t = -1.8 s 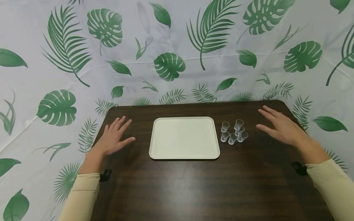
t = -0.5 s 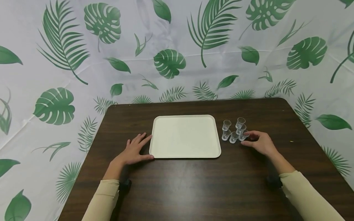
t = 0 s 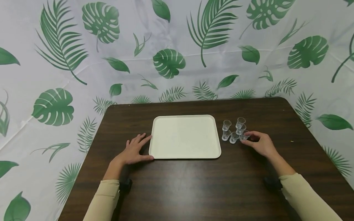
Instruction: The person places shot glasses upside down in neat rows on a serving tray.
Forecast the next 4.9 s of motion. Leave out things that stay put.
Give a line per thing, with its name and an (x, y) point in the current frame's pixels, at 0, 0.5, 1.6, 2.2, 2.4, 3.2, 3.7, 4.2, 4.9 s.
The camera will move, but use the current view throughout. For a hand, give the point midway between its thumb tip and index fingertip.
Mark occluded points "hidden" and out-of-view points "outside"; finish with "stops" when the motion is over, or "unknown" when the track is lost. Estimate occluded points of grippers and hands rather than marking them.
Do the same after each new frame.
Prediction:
clear shot glass: (244, 136) (241, 125) (167, 131) (160, 129) stops
right hand: (245, 137) (242, 125) (167, 129) (160, 126) (160, 126) (178, 125) (236, 128) (238, 138) (236, 139)

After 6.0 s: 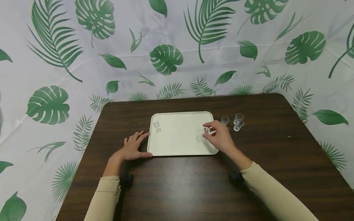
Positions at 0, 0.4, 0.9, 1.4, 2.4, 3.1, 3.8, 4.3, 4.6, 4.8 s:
clear shot glass: (204, 132) (184, 129) (172, 128) (165, 127) stops
right hand: (205, 130) (184, 127) (173, 124) (166, 124) (167, 124) (203, 121) (247, 126) (240, 128) stops

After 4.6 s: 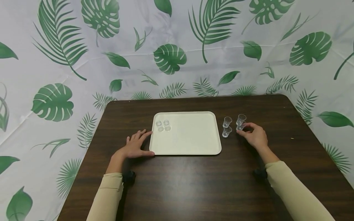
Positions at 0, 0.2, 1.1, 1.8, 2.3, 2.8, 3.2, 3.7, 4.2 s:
clear shot glass: (241, 126) (241, 126) (245, 121) (210, 122) (189, 127) (179, 128) (175, 126) stops
right hand: (242, 128) (243, 128) (247, 123) (211, 120) (190, 124) (180, 125) (176, 123) (175, 122) (177, 120)

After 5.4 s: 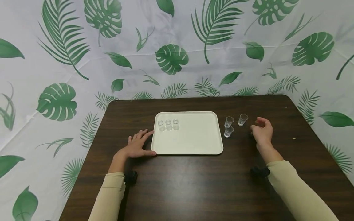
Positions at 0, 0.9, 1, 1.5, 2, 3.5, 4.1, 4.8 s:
clear shot glass: (243, 120) (242, 119) (242, 119) (245, 121) (245, 113) (193, 125) (184, 124) (183, 124)
right hand: (256, 122) (243, 120) (243, 121) (246, 122) (249, 113) (194, 122) (185, 122) (183, 122)

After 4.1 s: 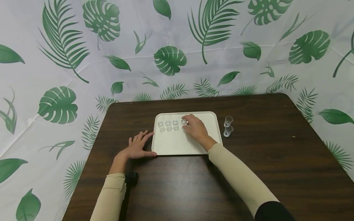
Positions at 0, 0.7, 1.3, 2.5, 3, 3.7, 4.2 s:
clear shot glass: (228, 131) (228, 131) (228, 131) (227, 132) (227, 132) (232, 127) (225, 123)
right hand: (185, 122) (183, 122) (191, 120) (231, 133) (229, 133) (237, 129) (226, 122)

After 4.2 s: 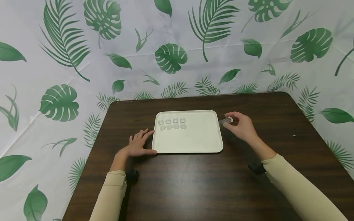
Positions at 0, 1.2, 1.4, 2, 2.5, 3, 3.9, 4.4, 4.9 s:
clear shot glass: (226, 121) (197, 123) (194, 122) (190, 122) stops
clear shot glass: (229, 120) (229, 120) (229, 120) (229, 120) (229, 120) (229, 120) (228, 120) (229, 120) (234, 113)
right hand: (227, 120) (197, 120) (195, 120) (191, 120) (192, 118) (207, 111) (231, 121) (231, 121) (237, 114)

